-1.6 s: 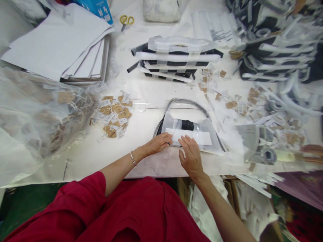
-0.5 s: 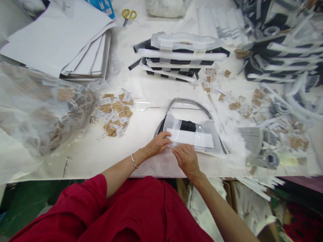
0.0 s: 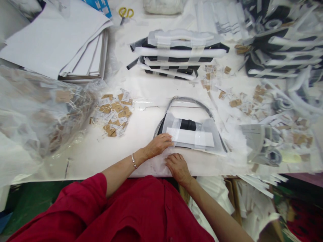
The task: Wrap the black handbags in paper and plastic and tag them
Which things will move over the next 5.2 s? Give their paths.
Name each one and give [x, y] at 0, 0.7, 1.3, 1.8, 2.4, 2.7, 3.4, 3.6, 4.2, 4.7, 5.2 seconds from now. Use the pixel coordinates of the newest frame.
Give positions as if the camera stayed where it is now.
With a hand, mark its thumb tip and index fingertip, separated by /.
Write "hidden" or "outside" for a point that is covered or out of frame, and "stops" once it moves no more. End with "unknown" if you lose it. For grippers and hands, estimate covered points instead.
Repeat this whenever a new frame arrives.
translucent wrapping paper strip: [161, 166] [159, 168] [161, 168] [174, 151] [179, 153] [182, 157] [182, 156] [183, 157] [183, 158] [182, 161] [178, 142]
left hand: [170, 145]/[174, 146] [170, 145]/[173, 147] [169, 148]/[173, 148] [168, 152]/[176, 149] [174, 154]/[177, 154] [180, 152]/[184, 150] [175, 151]/[177, 149] [177, 151]/[179, 151] [176, 151]/[179, 150] [177, 152]/[179, 154] [176, 144]/[174, 137]
right hand: [167, 163]/[165, 161] [166, 171]/[162, 169] [169, 166]/[167, 168] [178, 150]/[175, 152] [180, 155]/[172, 147] [182, 150]/[174, 145] [185, 151]/[179, 153] [186, 151]/[180, 153] [189, 157]/[182, 158] [190, 158]/[183, 161] [179, 138]/[181, 143]

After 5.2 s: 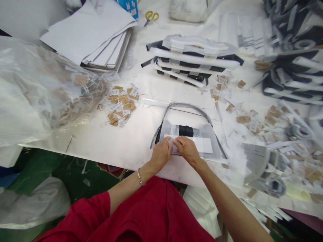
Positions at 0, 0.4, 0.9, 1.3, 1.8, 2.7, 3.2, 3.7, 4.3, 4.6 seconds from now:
translucent wrapping paper strip: [173, 145] [173, 143] [171, 139] [169, 139] [171, 137] [173, 138] [172, 138] [170, 140] stops
left hand: [170, 145]/[170, 138] [170, 142]/[169, 135] [173, 150]/[177, 145] [176, 153]/[177, 143] [175, 150]/[177, 143] [177, 150]/[177, 142] stops
right hand: [175, 140]/[175, 146] [174, 138]/[176, 142] [173, 135]/[177, 137] [196, 132]/[195, 132] [284, 200]/[275, 196] [290, 191]/[285, 189] [273, 203]/[271, 205] unknown

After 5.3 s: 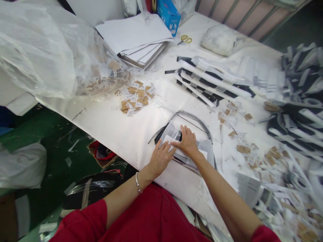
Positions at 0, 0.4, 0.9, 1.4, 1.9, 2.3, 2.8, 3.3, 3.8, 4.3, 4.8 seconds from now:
black handbag wrapped in paper: [184, 146] [184, 146] [184, 146] [184, 146] [182, 145] [181, 149] [177, 155] stops
translucent wrapping paper strip: [170, 141] [171, 142] [171, 142] [171, 142] [172, 147] [168, 149] [164, 157] [165, 156] stops
left hand: [172, 156]/[176, 148] [172, 155]/[173, 145] [173, 155]/[175, 147] [171, 157]/[175, 148] [165, 123]/[165, 120] [172, 124]/[171, 122] [162, 120]/[165, 115] [157, 110]/[157, 110] [134, 102]/[135, 100] [124, 99]/[122, 100] [120, 102]/[118, 104]
right hand: [172, 141]/[181, 126] [179, 150]/[178, 139] [177, 143]/[176, 135] [179, 145]/[181, 135] [200, 156]/[211, 153] [199, 158]/[209, 159] [194, 161]/[206, 165] stops

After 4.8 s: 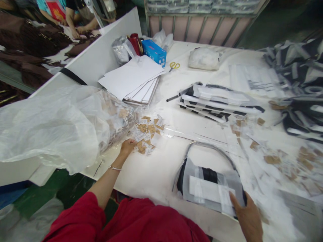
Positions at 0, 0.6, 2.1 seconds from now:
hang tag with string: [137, 145] [148, 143] [190, 184]
left hand: [136, 142]/[135, 144] [149, 138]/[152, 134] [193, 171]/[196, 172]
right hand: [230, 190]/[243, 191] [231, 186]/[248, 184] [207, 157]/[201, 156]

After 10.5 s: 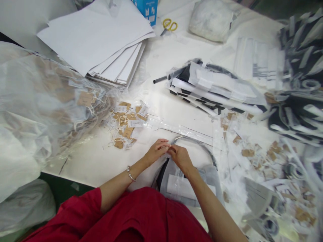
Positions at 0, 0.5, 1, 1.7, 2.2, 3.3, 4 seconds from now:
black handbag wrapped in paper: [189, 183] [189, 183] [189, 183] [189, 183] [189, 183] [181, 176] [184, 179]
hang tag with string: [167, 149] [165, 150] [158, 148] [155, 150] [163, 148] stops
left hand: [168, 148]/[171, 148] [169, 151]/[165, 141] [155, 148]/[153, 150] [151, 150]/[148, 152] [138, 164]/[137, 164] [168, 188]/[180, 174] [171, 192]/[182, 178]
right hand: [170, 151]/[168, 151] [168, 147]/[169, 148] [169, 153]/[168, 146] [171, 151]/[167, 147] [222, 178]/[224, 171] [196, 174]/[196, 171] [177, 181]/[184, 174]

